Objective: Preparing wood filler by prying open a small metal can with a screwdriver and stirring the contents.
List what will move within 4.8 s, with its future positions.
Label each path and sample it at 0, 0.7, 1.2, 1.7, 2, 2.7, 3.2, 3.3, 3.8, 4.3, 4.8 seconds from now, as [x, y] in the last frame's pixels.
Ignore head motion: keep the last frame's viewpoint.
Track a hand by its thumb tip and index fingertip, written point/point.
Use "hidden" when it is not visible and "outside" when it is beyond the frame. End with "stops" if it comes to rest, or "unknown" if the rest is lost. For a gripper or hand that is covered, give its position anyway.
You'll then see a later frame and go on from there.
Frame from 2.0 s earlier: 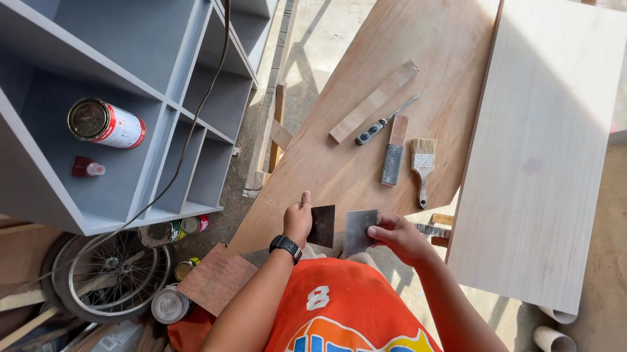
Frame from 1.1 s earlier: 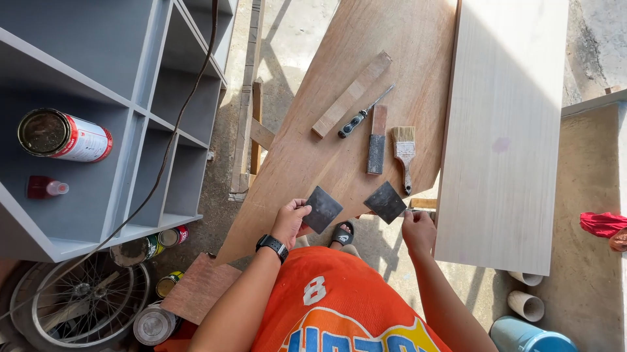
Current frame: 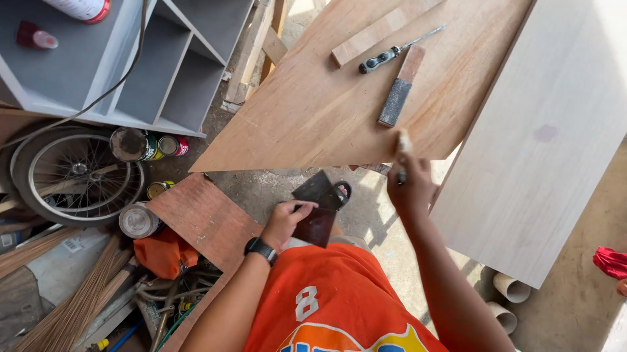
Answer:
dark reddish metal scraper: [313, 227] [281, 266] [281, 259] [288, 253] [294, 248] [237, 195] [312, 166] [317, 170] [316, 152] [309, 151] [309, 151]
dark gray metal scraper: [318, 191] [272, 234] [272, 226] [276, 223] [284, 216] [217, 163] [317, 132] [327, 138] [352, 143] [348, 139] [348, 139]
wooden-handled paintbrush: [404, 152] [285, 151] [353, 118] [260, 130] [235, 138] [310, 146] [424, 113] stops
red and white metal can: [80, 7] [80, 7] [80, 7] [80, 7] [80, 7] [80, 7] [80, 7] [80, 7] [80, 7] [80, 7] outside
left hand: [314, 203]/[318, 202] [268, 248]/[274, 246] [266, 241]/[273, 238] [272, 236]/[278, 234] [279, 226]/[285, 224] [213, 179]/[221, 174] [315, 140]/[316, 141] [323, 147]/[324, 147] [308, 134]/[306, 122] [97, 5]/outside outside
right hand: [396, 168]/[400, 157] [292, 166]/[285, 156] [345, 128]/[349, 122] [264, 148]/[258, 143] [236, 163]/[231, 149] [320, 169]/[312, 153] [392, 146]/[405, 132] [372, 149]/[376, 139] [371, 146]/[383, 134] [300, 129]/[297, 122] [294, 135]/[289, 131]

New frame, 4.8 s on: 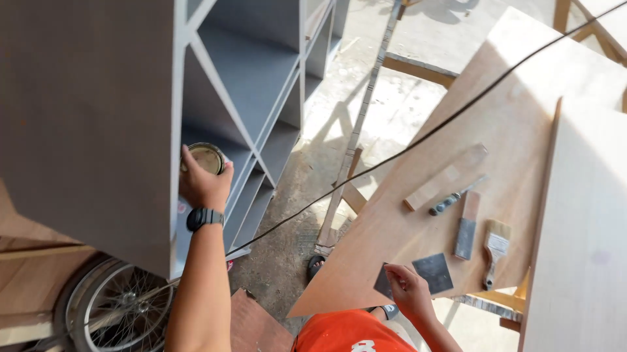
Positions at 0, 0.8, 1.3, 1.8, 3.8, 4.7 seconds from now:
red and white metal can: [203, 164] [426, 254] [377, 277] [438, 271] [440, 234] [440, 234]
round metal can lid: [203, 159] [425, 261] [385, 289] [443, 283] [448, 233] [448, 233]
screwdriver with black and green handle: [456, 197] [450, 197] [461, 215] [480, 230] hidden [448, 240]
small red tube: [172, 207] [172, 207] [172, 207] [172, 207] [180, 198] [307, 255]
left hand: [227, 163]/[182, 146] [438, 276]/[434, 230] [406, 271]/[377, 273] [460, 277]/[443, 261] [205, 202]/[186, 186] [320, 267]/[310, 259]
right hand: [391, 276]/[385, 271] [422, 209]/[427, 203] [441, 232]/[443, 226] [461, 255]/[466, 246] [448, 238]/[449, 227] [428, 262]/[432, 255]

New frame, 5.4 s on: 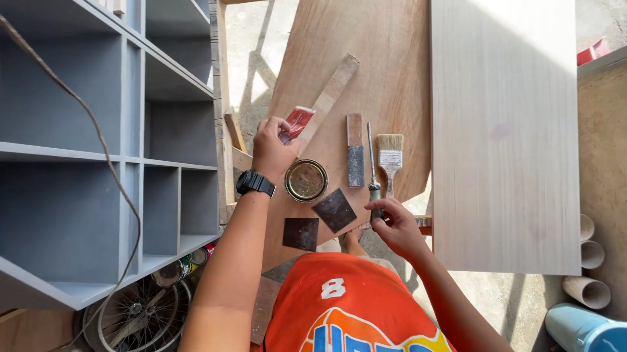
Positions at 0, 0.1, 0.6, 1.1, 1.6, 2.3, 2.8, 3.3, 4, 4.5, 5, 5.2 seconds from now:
red and white metal can: [306, 182] [306, 182] [306, 182] [306, 182] [306, 182] [306, 182] [317, 190] [324, 186] [325, 186] [318, 185] [321, 190] [318, 190]
round metal can lid: [306, 180] [306, 180] [306, 180] [306, 180] [306, 180] [306, 180] [316, 190] [325, 186] [326, 185] [318, 184] [321, 189] [322, 189]
screwdriver with black and green handle: [374, 186] [368, 192] [374, 223] [358, 246] [354, 239] [361, 238] [386, 243] [381, 229] [387, 216] [397, 223] [386, 218] [386, 218]
small red tube: [296, 123] [273, 140] [273, 183] stops
left hand: [292, 145]/[285, 134] [276, 160]/[266, 151] [275, 192]/[269, 189] [322, 199]/[310, 150] [326, 199]/[316, 151] [325, 195]/[317, 152] [310, 214]/[340, 170] [322, 208]/[341, 168] [321, 207]/[340, 169] [329, 211]/[315, 159] [324, 216]/[330, 168] [326, 213]/[327, 167]
right hand: [376, 220]/[368, 203] [370, 230]/[371, 197] [379, 240]/[380, 230] [363, 259]/[363, 257] [360, 254]/[363, 251] [366, 249]/[364, 243] [391, 257]/[395, 241] [384, 240]/[390, 224] [392, 226]/[397, 216] [401, 234]/[407, 220] [391, 228]/[395, 214] [392, 229]/[395, 215]

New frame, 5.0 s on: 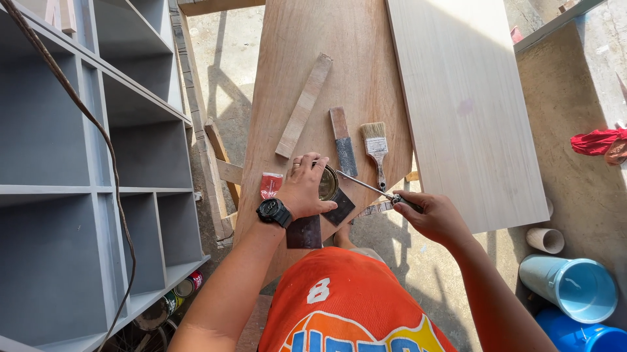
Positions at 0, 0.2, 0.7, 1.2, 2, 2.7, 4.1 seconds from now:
round metal can lid: [324, 182] [325, 181] [325, 181] [325, 181] [325, 181] [302, 133] [318, 138]
screwdriver with black and green handle: [391, 198] [392, 198] [390, 191] [384, 200] [382, 208] [398, 159] [393, 116]
left hand: [331, 209]/[327, 161] [332, 204]/[324, 160] [331, 203]/[325, 160] [334, 202]/[324, 163] [329, 207]/[324, 160] [293, 121]/[302, 125] [264, 210]/[265, 195]
right hand: [399, 205]/[398, 193] [400, 206]/[398, 193] [399, 198]/[398, 191] [391, 210]/[388, 200] [385, 219]/[385, 203] [396, 169]/[393, 175] [399, 152]/[405, 142]

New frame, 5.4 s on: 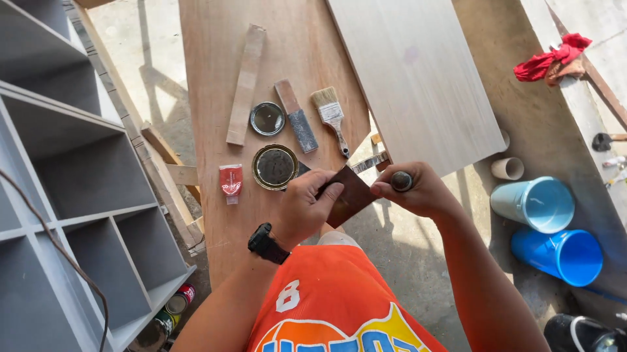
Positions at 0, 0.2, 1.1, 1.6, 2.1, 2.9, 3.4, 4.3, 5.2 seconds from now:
dark reddish metal scraper: [348, 196] [347, 200] [407, 212] [292, 185] [251, 251] [266, 226] [247, 220] [240, 210] [241, 211]
screwdriver with black and green handle: [400, 181] [433, 198] [436, 202] [439, 173] [337, 155] [299, 149] [320, 139] [307, 161] [318, 147]
left hand: [340, 183]/[343, 178] [341, 186]/[344, 184] [377, 196]/[369, 195] [295, 181]/[290, 168] [240, 233]/[239, 229] [256, 211]/[259, 210] [230, 205]/[235, 203] [224, 201]/[230, 202] [224, 200]/[231, 200]
right hand: [376, 189]/[375, 192] [406, 199]/[413, 209] [416, 205]/[418, 209] [422, 165]/[416, 161] [346, 163]/[347, 142] [294, 160]/[290, 146] [326, 137]/[334, 123] [307, 169]/[297, 164] [333, 152]/[331, 132]

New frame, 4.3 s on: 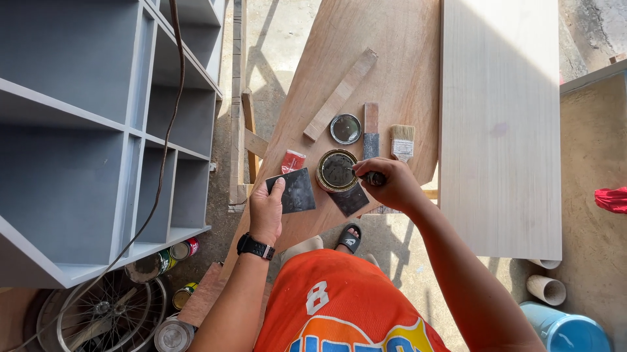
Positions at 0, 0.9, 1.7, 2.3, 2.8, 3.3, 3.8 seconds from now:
dark reddish metal scraper: [292, 191] [293, 191] [308, 186] [312, 185] [314, 187] [310, 182] [311, 189]
screwdriver with black and green handle: [368, 176] [384, 167] [388, 201] [389, 208] [391, 207] [381, 209] [389, 181]
left hand: [282, 177]/[286, 180] [283, 176]/[288, 179] [295, 170]/[299, 170] [300, 167]/[303, 165] [303, 168]/[306, 168] [299, 165]/[302, 166] [302, 170]/[304, 169]
right hand: [365, 183]/[359, 175] [398, 177]/[404, 160] [407, 214]/[416, 199] [407, 222]/[401, 208] [408, 220]/[403, 208] [398, 224]/[386, 205] [392, 198]/[396, 181]

